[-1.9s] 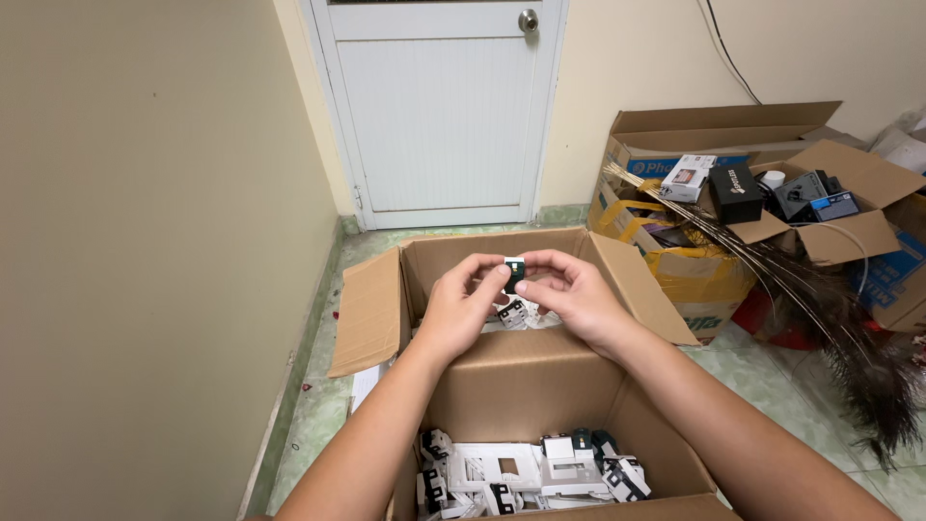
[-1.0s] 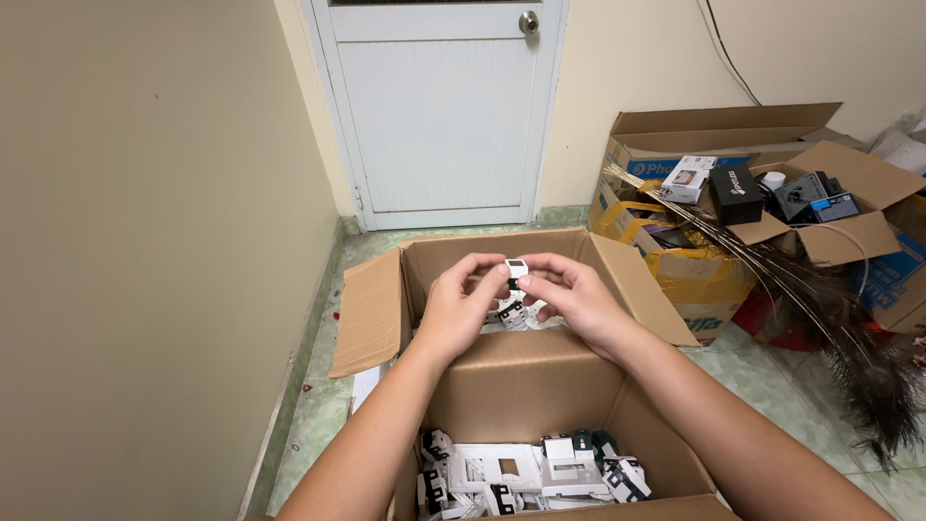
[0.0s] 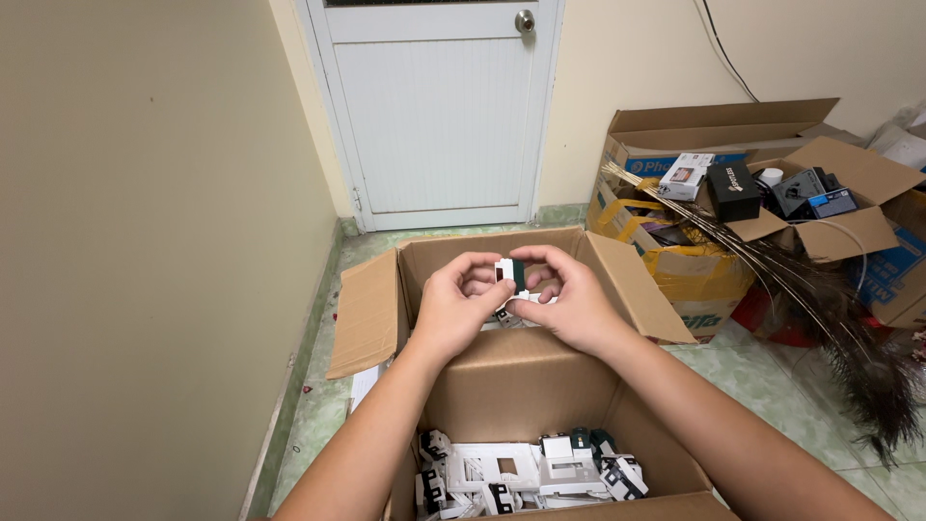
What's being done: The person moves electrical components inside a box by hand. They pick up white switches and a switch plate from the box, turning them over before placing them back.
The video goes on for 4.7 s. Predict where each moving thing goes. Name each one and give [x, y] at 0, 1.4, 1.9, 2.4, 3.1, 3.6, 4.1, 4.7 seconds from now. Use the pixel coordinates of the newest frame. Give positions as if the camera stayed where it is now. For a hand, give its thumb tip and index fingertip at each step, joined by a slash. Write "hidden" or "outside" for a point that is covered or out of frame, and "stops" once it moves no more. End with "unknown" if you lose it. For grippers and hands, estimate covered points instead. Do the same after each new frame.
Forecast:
left hand: [512, 288]/[502, 262] [518, 289]/[502, 265] [506, 286]/[505, 263] [506, 285]/[504, 261] [482, 272]/[480, 261] [496, 310]/[497, 317] [500, 304]/[500, 302] [499, 309]/[504, 310]
right hand: [512, 308]/[513, 254] [515, 302]/[515, 259] [514, 307]/[514, 260] [509, 308]/[514, 262] [527, 288]/[525, 256] [524, 319]/[531, 329] [480, 466]/[437, 452] [457, 470]/[442, 461]

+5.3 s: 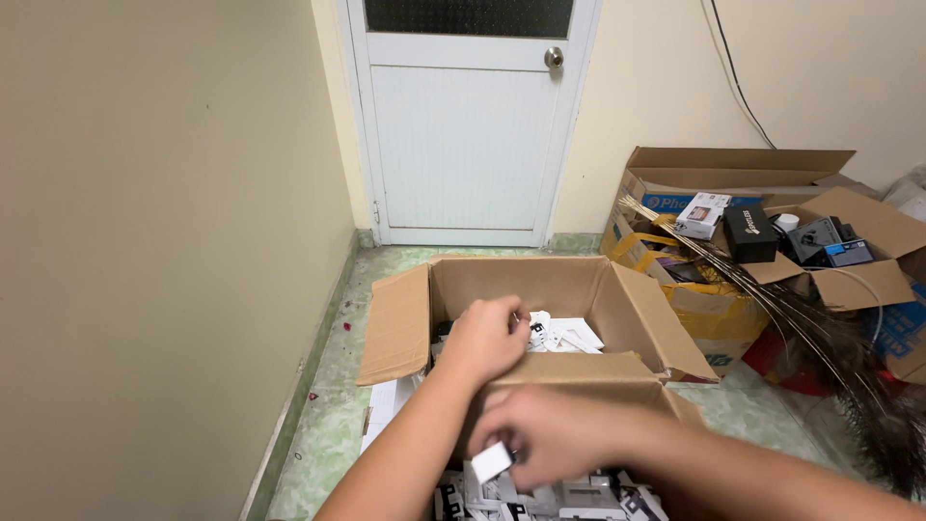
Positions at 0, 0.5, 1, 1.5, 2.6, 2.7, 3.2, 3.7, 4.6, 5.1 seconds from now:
white and black switch module: [493, 462] [537, 287] [538, 289] [538, 293] [539, 297] stops
left hand: [519, 325]/[525, 328] [536, 321]/[516, 271] [533, 313]/[527, 269] [540, 314]/[536, 273] [539, 323]/[534, 279] [539, 324]/[535, 280] [542, 317]/[535, 280] [540, 322]/[536, 286] [541, 325]/[538, 279] [534, 322]/[537, 281]
right hand: [521, 473]/[470, 458] [527, 310]/[542, 278] [535, 303]/[533, 285] [535, 319]/[540, 278] [542, 296]/[536, 285] [541, 294]/[533, 289] [534, 316]/[538, 280] [540, 296]/[532, 294] [535, 309]/[533, 287] [545, 307]/[543, 288]

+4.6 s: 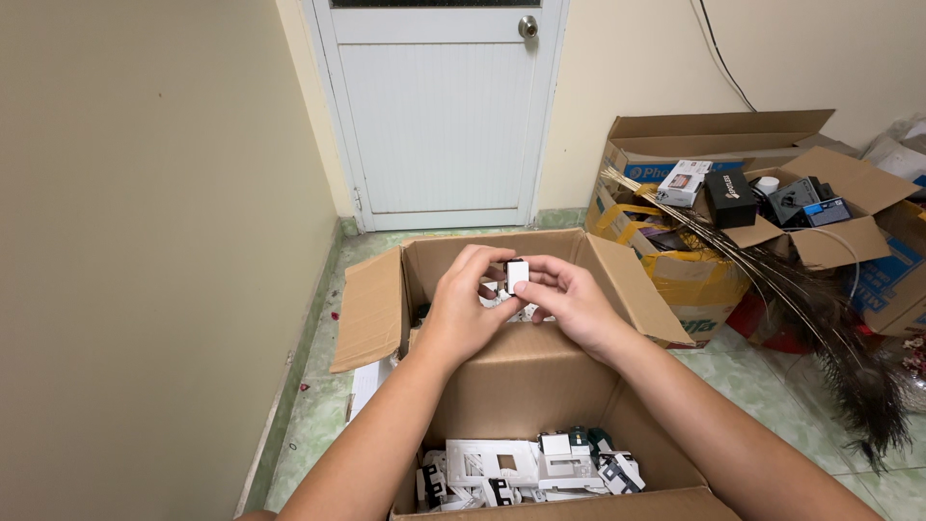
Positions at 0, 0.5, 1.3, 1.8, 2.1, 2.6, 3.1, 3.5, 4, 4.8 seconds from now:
right hand: [513, 286]/[511, 264] [523, 283]/[521, 264] [529, 273]/[515, 263] [519, 284]/[512, 269] [522, 278]/[515, 268] [521, 281]/[517, 269] [526, 273]/[516, 266] [527, 272]/[515, 279] [521, 287]/[512, 283] [522, 281]/[508, 282]

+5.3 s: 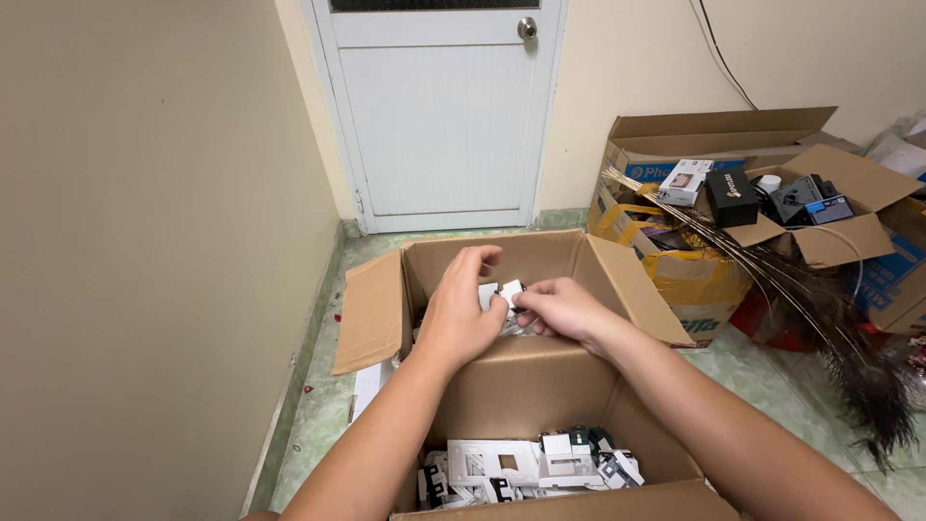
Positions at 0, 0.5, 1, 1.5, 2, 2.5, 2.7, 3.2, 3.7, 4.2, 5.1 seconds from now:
white and black switch module: [618, 472] [618, 472] [613, 473] [551, 335] [507, 269] [517, 269] stops
left hand: [492, 301]/[498, 253] [487, 301]/[501, 264] [500, 306]/[509, 283] [518, 316]/[523, 285] [505, 290]/[497, 250] [518, 291]/[505, 250] [515, 296]/[510, 254] [529, 299]/[508, 257] [517, 295]/[512, 251] [522, 295]/[509, 257] [528, 299]/[506, 253]
right hand: [513, 298]/[514, 307] [521, 293]/[519, 280] [640, 476]/[598, 466] [559, 364]/[535, 332] [497, 290]/[497, 272] [519, 285]/[515, 257] [521, 283]/[512, 257] [527, 270]/[514, 264] [534, 263]/[518, 253] [525, 278]/[518, 261] [524, 275]/[517, 259]

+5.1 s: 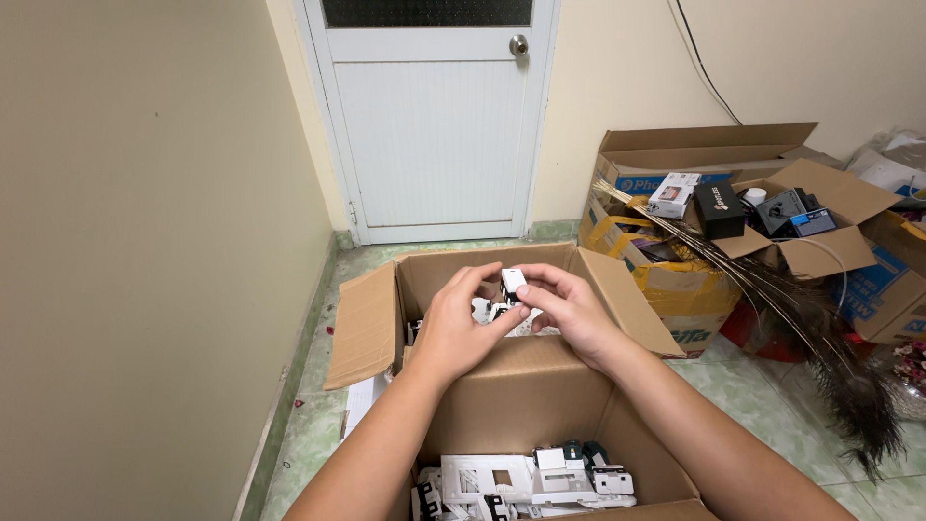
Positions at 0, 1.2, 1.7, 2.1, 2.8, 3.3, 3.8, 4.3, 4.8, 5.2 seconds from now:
white and black switch module: [512, 285] [507, 293] [510, 293] [509, 294] [508, 295] [512, 296] [512, 294] [521, 302] [515, 295] [520, 302]
left hand: [521, 313]/[500, 267] [508, 316]/[509, 277] [507, 316]/[509, 274] [504, 316]/[506, 275] [507, 314]/[507, 275] [510, 320]/[509, 274] [508, 318]/[509, 276] [518, 328]/[518, 283] [509, 316]/[511, 277] [511, 324]/[519, 282]
right hand: [518, 289]/[510, 273] [519, 292]/[511, 276] [516, 300]/[514, 277] [523, 290]/[513, 281] [512, 299]/[507, 284] [514, 296]/[507, 287] [524, 286]/[514, 286] [518, 288]/[502, 295] stops

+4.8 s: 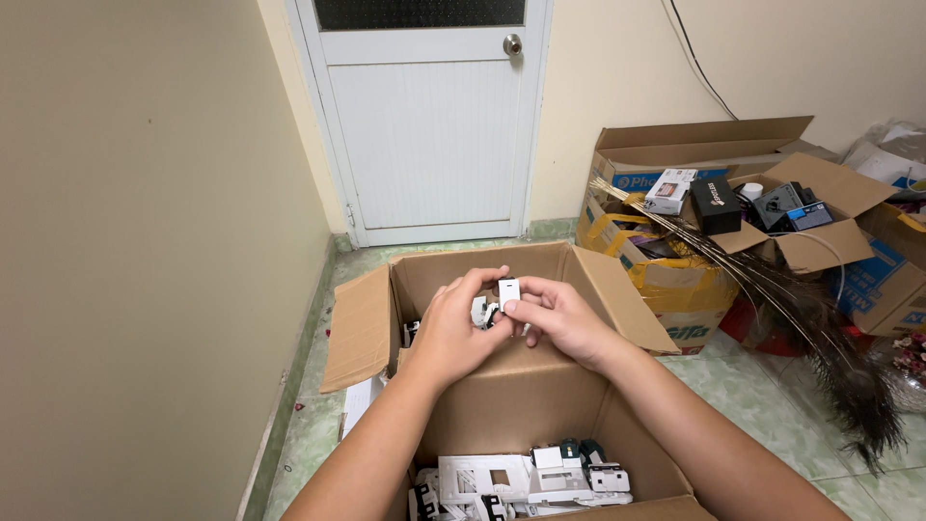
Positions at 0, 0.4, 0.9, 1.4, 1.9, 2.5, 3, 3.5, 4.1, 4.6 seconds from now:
white two-slot switch plate: [560, 480] [560, 480] [560, 480] [560, 480] [542, 487] [528, 492] [522, 346] [499, 278] [505, 273] [513, 280]
left hand: [503, 316]/[505, 277] [505, 324]/[512, 282] [506, 319]/[505, 278] [471, 313]/[487, 275] [465, 313]/[481, 278] [472, 314]/[486, 293] [475, 304]/[483, 287] [487, 295]/[486, 277] [482, 287]/[481, 267] [477, 284]/[488, 273]
right hand: [503, 303]/[493, 297] [511, 287]/[495, 297] [502, 303]/[492, 297] [492, 306]/[502, 309] [479, 503]/[457, 479] [543, 489]/[547, 473] [513, 317]/[505, 332] [510, 280]/[505, 269] [516, 280]/[520, 262] [518, 283]/[523, 266]

